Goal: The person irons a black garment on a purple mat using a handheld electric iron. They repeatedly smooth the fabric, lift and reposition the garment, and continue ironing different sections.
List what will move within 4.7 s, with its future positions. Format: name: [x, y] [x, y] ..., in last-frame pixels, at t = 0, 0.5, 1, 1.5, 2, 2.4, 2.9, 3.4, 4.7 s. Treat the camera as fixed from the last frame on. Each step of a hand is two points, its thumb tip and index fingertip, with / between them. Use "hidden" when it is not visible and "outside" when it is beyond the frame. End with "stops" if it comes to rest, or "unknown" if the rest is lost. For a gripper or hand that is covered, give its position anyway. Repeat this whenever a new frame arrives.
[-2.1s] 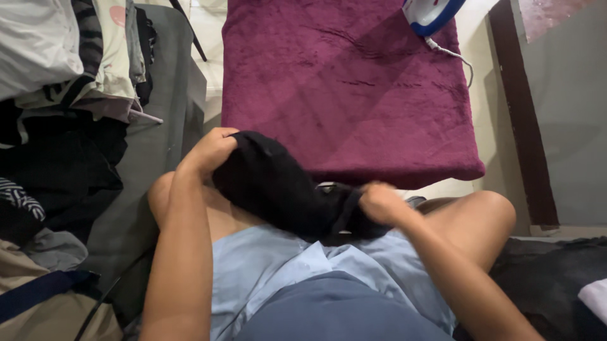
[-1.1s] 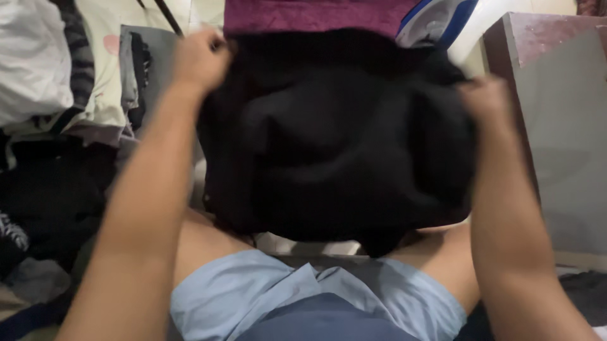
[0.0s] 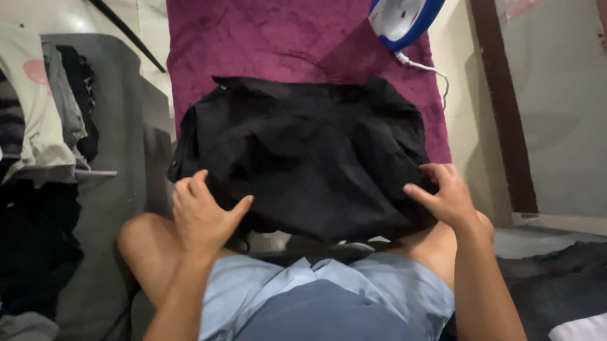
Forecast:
black garment: [305, 159] [308, 167] [307, 169] [307, 183] [322, 180] [316, 196] [316, 188] [315, 160] [300, 162]
blue and white electric iron: [403, 17] [403, 17] [403, 17] [403, 17] [403, 17] [403, 17] [403, 17] [403, 17] [398, 175]
left hand: [243, 195]/[205, 173] [190, 206]/[190, 190] [224, 172]/[199, 159] [219, 184]/[207, 180] [205, 156]/[202, 146] [238, 165]/[221, 144] [246, 151]/[230, 130] [241, 103]/[228, 103] [222, 151]/[211, 141]
right hand: [409, 187]/[423, 169] [440, 178]/[444, 177] [439, 175]/[442, 178] [426, 179]/[433, 181] [482, 123]/[481, 131] [439, 139]/[436, 145] [385, 144]/[388, 135] [382, 106]/[403, 88] [398, 162]/[411, 145]

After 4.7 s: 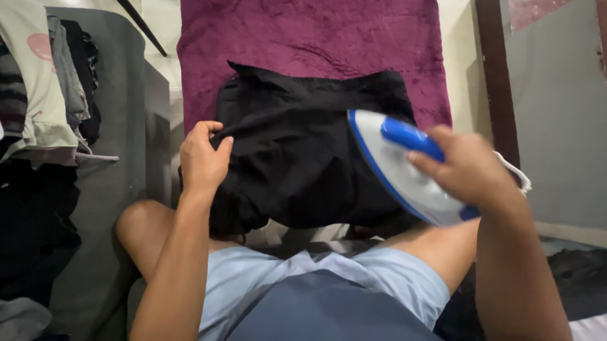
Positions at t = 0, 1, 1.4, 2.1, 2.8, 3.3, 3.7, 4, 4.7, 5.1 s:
black garment: [308, 152] [318, 149] [302, 155] [308, 154] [304, 150] [302, 158] [294, 160] [303, 158] stops
blue and white electric iron: [413, 169] [547, 153] [502, 170] [390, 167] [370, 156] [326, 143] [340, 149] [337, 150] [327, 142] [316, 142]
left hand: [229, 136]/[218, 125] [339, 169]/[340, 153] [380, 169]/[384, 142] [254, 162]/[227, 136] [226, 113]/[215, 118] [232, 109]/[219, 114] [301, 209]/[288, 195] [285, 212]/[285, 210] [290, 210]/[287, 208] [218, 168]/[199, 166]
right hand: [411, 156]/[424, 139] [563, 142]/[569, 144] [514, 155]/[520, 153] [374, 149]/[390, 133] [357, 151]/[370, 134] [316, 142]/[326, 127] [327, 145]/[340, 133] [327, 150]/[338, 135] [315, 138]/[328, 124] [309, 147]/[315, 130]

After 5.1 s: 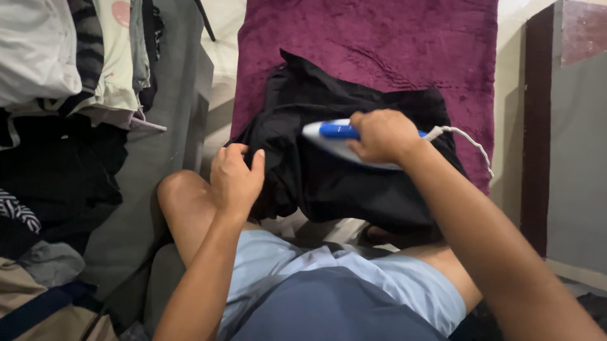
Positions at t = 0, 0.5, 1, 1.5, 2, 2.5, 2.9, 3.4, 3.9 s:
black garment: [346, 159] [343, 159] [338, 159] stops
blue and white electric iron: [358, 142] [351, 137] [334, 135] [321, 137] [349, 146] [321, 137] [315, 131] [319, 131] [324, 134]
left hand: [262, 150]/[243, 146] [233, 143]/[234, 148] [238, 110]/[218, 117] [227, 110]/[218, 115] stops
right hand: [351, 145]/[359, 130] [339, 130]/[353, 117] [323, 127]/[337, 114] [311, 137]/[322, 123] [344, 150]/[354, 134] [306, 134]/[318, 120] [302, 129]/[314, 116] [305, 128]/[318, 114] [315, 135]/[325, 118]

